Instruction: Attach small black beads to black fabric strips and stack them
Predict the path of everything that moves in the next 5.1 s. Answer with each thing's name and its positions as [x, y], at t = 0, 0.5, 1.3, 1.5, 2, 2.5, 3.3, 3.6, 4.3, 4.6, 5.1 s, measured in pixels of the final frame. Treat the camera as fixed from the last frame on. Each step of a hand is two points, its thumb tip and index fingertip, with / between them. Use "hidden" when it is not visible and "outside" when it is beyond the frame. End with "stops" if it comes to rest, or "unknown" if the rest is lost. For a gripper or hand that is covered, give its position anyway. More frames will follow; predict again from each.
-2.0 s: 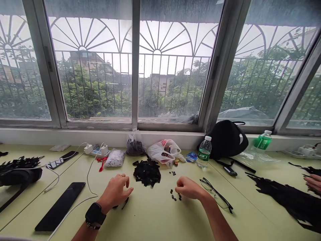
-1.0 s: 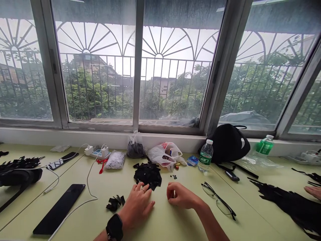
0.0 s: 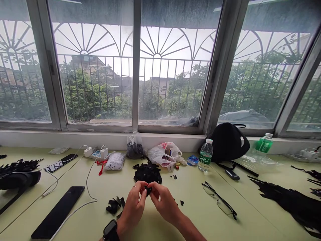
short black fabric strip: [148, 191] [144, 194] [148, 192] [147, 194] [144, 200] [144, 199] [147, 189] [145, 188] hidden hidden hidden
left hand: [148, 190]/[150, 188] [141, 180]/[141, 184] [148, 194]/[151, 198] [148, 197]/[151, 200] [150, 200]/[152, 208] [150, 201]/[150, 206] [149, 187]/[148, 197] [140, 185]/[138, 192] unknown
right hand: [150, 193]/[148, 192] [148, 203]/[144, 198] [153, 197]/[152, 200] [152, 198]/[151, 200] [152, 202]/[152, 205] [151, 204]/[151, 206] [148, 191]/[148, 199] [155, 187]/[154, 194] [176, 194]/[182, 197] stops

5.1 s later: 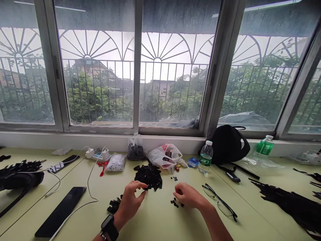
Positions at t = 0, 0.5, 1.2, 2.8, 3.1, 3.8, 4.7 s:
short black fabric strip: [148, 187] [149, 192] [145, 193] [144, 202] [144, 204] [143, 201] [143, 192]
small black bead: hidden [166, 187] [152, 192] hidden hidden hidden [148, 191]
left hand: [145, 192]/[149, 189] [147, 186]/[147, 189] [151, 192]/[153, 193] [154, 204]/[151, 211] unknown
right hand: [176, 196]/[181, 199] [169, 190]/[174, 194] [151, 194]/[153, 193] [153, 209]/[152, 211] [154, 212]/[153, 213] [152, 208]/[151, 210] [151, 193]/[151, 198]

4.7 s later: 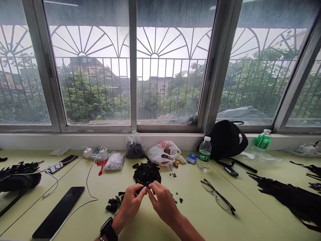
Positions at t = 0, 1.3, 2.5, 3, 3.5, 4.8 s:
short black fabric strip: [142, 189] [123, 180] hidden hidden hidden hidden
small black bead: [147, 188] [125, 178] hidden hidden hidden hidden
left hand: [148, 188]/[148, 196] [125, 178]/[123, 181] [128, 215]/[132, 195] [127, 209]/[130, 202] [140, 192]/[147, 191] [151, 191]/[149, 193]
right hand: [150, 190]/[150, 195] [178, 195]/[181, 195] unknown

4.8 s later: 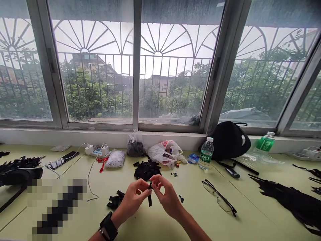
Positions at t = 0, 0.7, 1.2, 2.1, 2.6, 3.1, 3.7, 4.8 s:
short black fabric strip: [150, 195] [147, 187] [145, 187] [146, 193] [146, 195] [145, 198] stops
left hand: [152, 189]/[150, 191] [152, 189]/[153, 189] [149, 188]/[150, 190] [149, 194]/[150, 201] [148, 195]/[150, 202] [148, 199]/[146, 208] [147, 200]/[146, 208] [150, 201]/[150, 205]
right hand: [153, 184]/[151, 183] [155, 184]/[153, 188] [151, 196]/[151, 197] [152, 196]/[150, 200] [151, 198]/[149, 200] [150, 202]/[150, 203] [150, 204]/[151, 205] [150, 204]/[152, 206]

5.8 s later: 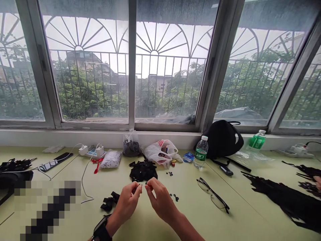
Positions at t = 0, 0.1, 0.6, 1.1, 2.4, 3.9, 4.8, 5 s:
short black fabric strip: hidden hidden hidden hidden [149, 184] [149, 184] [148, 184] [144, 188]
small black bead: hidden hidden hidden hidden [164, 190] hidden [152, 183] [146, 187]
left hand: [143, 185]/[141, 196] [143, 183]/[141, 194] [144, 186]/[142, 198] [128, 191]/[129, 192] [146, 210]/[154, 198] [146, 210]/[154, 202] [145, 190]/[147, 182] [144, 188]/[145, 190]
right hand: [147, 187]/[148, 193] [147, 187]/[146, 193] [148, 189]/[149, 194] [174, 192]/[176, 193] [171, 192]/[167, 194] [155, 188]/[150, 184] [149, 184]/[148, 186] [147, 187]/[145, 188]

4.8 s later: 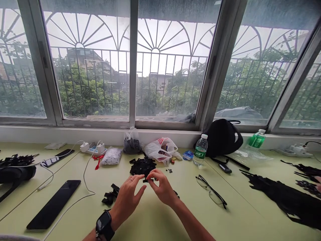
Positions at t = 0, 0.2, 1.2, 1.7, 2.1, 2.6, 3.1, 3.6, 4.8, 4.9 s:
short black fabric strip: [147, 180] [144, 184] [147, 181] [144, 188] [142, 192] [143, 194] [143, 192] [141, 181] hidden hidden
small black bead: [151, 179] [146, 183] [147, 182] [145, 187] hidden hidden hidden [141, 182] hidden hidden
left hand: [144, 186]/[147, 178] [143, 183]/[145, 186] [147, 185]/[148, 191] [144, 192]/[145, 199] [145, 193]/[144, 202] [145, 196]/[142, 205] [145, 195]/[143, 202] [142, 177]/[140, 189] [135, 193]/[141, 195] [136, 194]/[142, 196]
right hand: [149, 180]/[147, 182] [146, 183]/[145, 184] [149, 185]/[149, 184] [148, 192]/[148, 195] [147, 194]/[146, 197] [146, 197]/[147, 199] [146, 194]/[147, 198] [146, 183]/[146, 187] [172, 193]/[174, 195] [172, 191]/[175, 193]

